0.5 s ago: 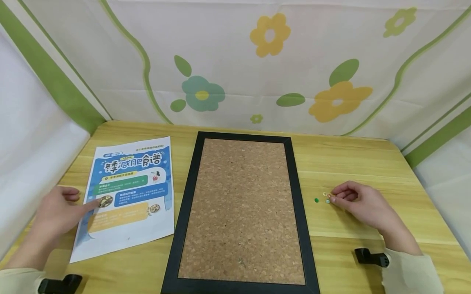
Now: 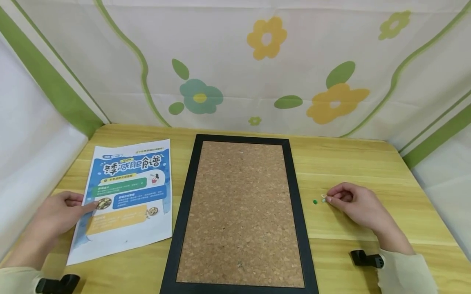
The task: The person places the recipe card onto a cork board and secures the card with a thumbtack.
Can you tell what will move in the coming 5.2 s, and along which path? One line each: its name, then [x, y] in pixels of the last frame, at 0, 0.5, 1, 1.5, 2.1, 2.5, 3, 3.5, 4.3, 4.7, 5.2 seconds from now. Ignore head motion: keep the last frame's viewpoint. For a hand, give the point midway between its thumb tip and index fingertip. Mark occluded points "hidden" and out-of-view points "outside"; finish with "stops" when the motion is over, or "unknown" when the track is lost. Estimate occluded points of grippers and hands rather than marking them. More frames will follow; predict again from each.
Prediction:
colorful printed recipe card: [125, 197] [124, 198] [123, 196] [121, 192] [121, 185] [120, 181] [109, 172] [133, 173] [170, 174] stops
left hand: [84, 205] [84, 204] [76, 198] [72, 192] [72, 184] [71, 179] [56, 176] unknown
right hand: [329, 198] [324, 198] [327, 199] [328, 201] [328, 202] [329, 201] [329, 201] [317, 196] [313, 194] [296, 188] [283, 177]

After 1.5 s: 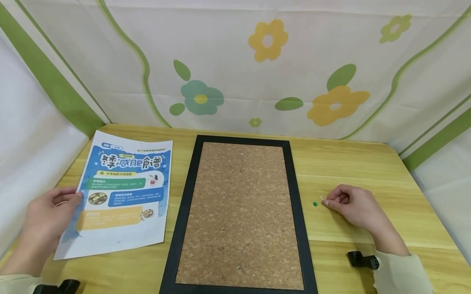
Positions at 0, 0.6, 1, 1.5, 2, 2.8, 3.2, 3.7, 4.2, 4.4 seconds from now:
colorful printed recipe card: [121, 193] [121, 185] [120, 181] [110, 173] [133, 173] [170, 175] [172, 176] [171, 178] stops
left hand: [72, 191] [72, 184] [72, 179] [57, 176] unknown
right hand: [328, 203] [329, 204] [329, 203] [329, 203] [317, 198] [313, 196] [296, 189] [283, 179] [275, 177] [273, 182]

